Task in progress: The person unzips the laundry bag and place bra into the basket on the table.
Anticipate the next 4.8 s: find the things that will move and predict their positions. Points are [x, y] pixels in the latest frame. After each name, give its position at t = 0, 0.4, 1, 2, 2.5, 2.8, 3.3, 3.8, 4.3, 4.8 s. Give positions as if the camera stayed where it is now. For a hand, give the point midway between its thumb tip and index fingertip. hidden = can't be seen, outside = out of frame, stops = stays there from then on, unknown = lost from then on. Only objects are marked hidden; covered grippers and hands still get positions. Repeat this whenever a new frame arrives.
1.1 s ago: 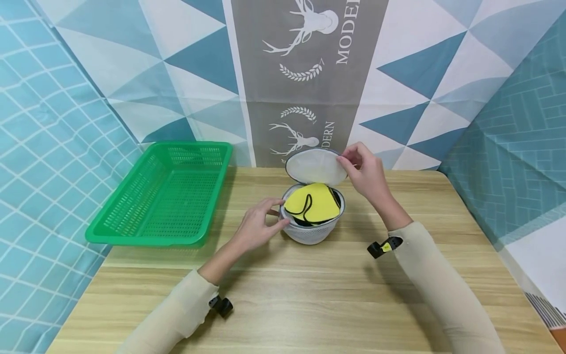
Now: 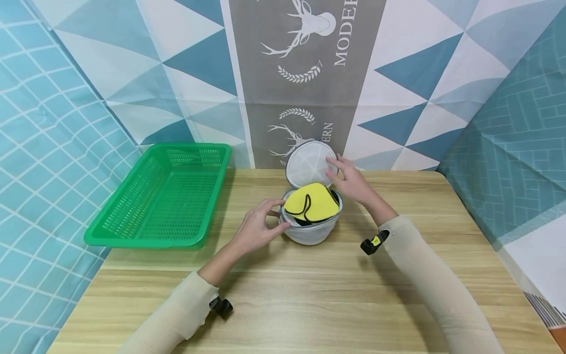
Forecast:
left hand: [282, 213] [282, 215] [277, 210] [285, 196] [289, 202] [288, 205] [294, 203] [299, 198] [301, 207] [302, 217]
right hand: [323, 164] [317, 174] [321, 182] [326, 181] [326, 190] [327, 194] [336, 192] [335, 190] [334, 194] [333, 195]

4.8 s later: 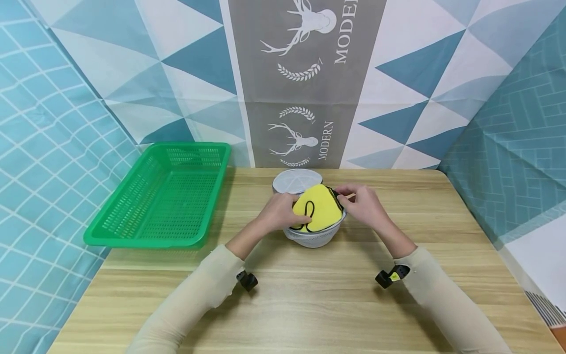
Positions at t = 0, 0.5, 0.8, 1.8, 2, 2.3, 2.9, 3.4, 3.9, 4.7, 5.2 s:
yellow bra with black straps: [317, 207] [312, 201] [302, 200] [312, 203] [313, 202] [313, 202] [312, 204] [307, 204] [311, 208] [311, 211] [306, 210]
left hand: [302, 216] [293, 210] [284, 206] [293, 211] [294, 210] [295, 208] [298, 204] [294, 202] [300, 205] [299, 209] [292, 211]

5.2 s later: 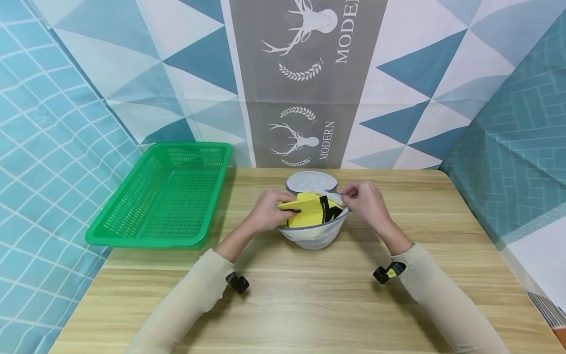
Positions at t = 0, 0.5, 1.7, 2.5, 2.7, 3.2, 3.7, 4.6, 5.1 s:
yellow bra with black straps: [307, 210] [306, 205] [311, 207] [300, 204] [300, 205] [300, 205] [299, 202] [288, 183] [284, 177]
left hand: [293, 210] [291, 207] [304, 200] [288, 193] [291, 192] [287, 194] [285, 190] [272, 178] [267, 170]
right hand: [340, 198] [340, 196] [336, 196] [339, 194] [335, 196] [328, 210] [330, 214] stops

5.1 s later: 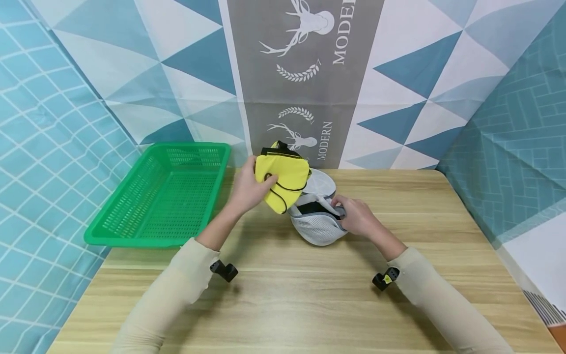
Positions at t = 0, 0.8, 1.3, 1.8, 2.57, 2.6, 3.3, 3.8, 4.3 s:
yellow bra with black straps: [282, 177] [280, 170] [264, 169] [247, 171] [223, 169] [222, 168] [209, 157] [202, 151] [200, 150]
left hand: [265, 170] [264, 162] [249, 161] [232, 166] [209, 162] [208, 161] [195, 152] [188, 147] [187, 147]

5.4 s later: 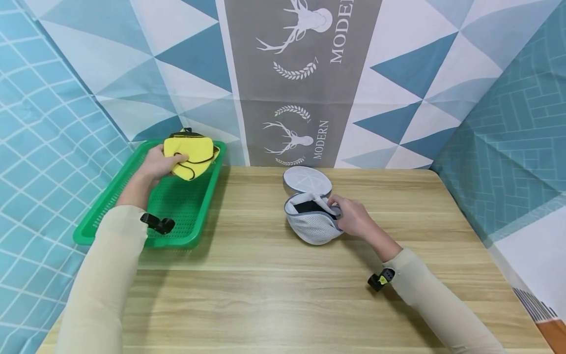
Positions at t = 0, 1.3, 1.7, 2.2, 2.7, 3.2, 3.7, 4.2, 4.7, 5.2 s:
yellow bra with black straps: [190, 154] [189, 166] [191, 171] [192, 175] [190, 177] [186, 179] stops
left hand: [175, 152] [173, 163] [172, 163] [172, 165] [170, 163] [162, 162] [161, 159] [158, 156] [158, 149] [163, 150]

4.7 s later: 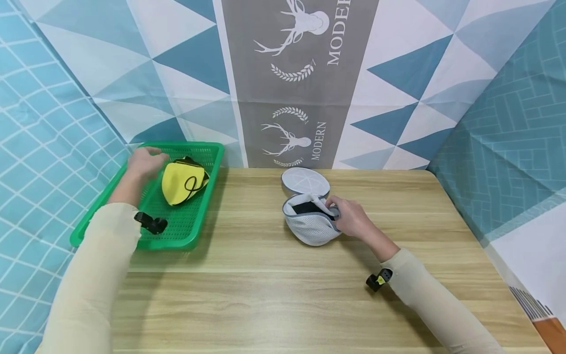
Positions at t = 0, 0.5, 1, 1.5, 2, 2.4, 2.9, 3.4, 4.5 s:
left hand: [156, 151] [161, 151] [171, 151] [190, 150] [208, 150] [224, 153] [246, 162] [262, 173] [282, 183]

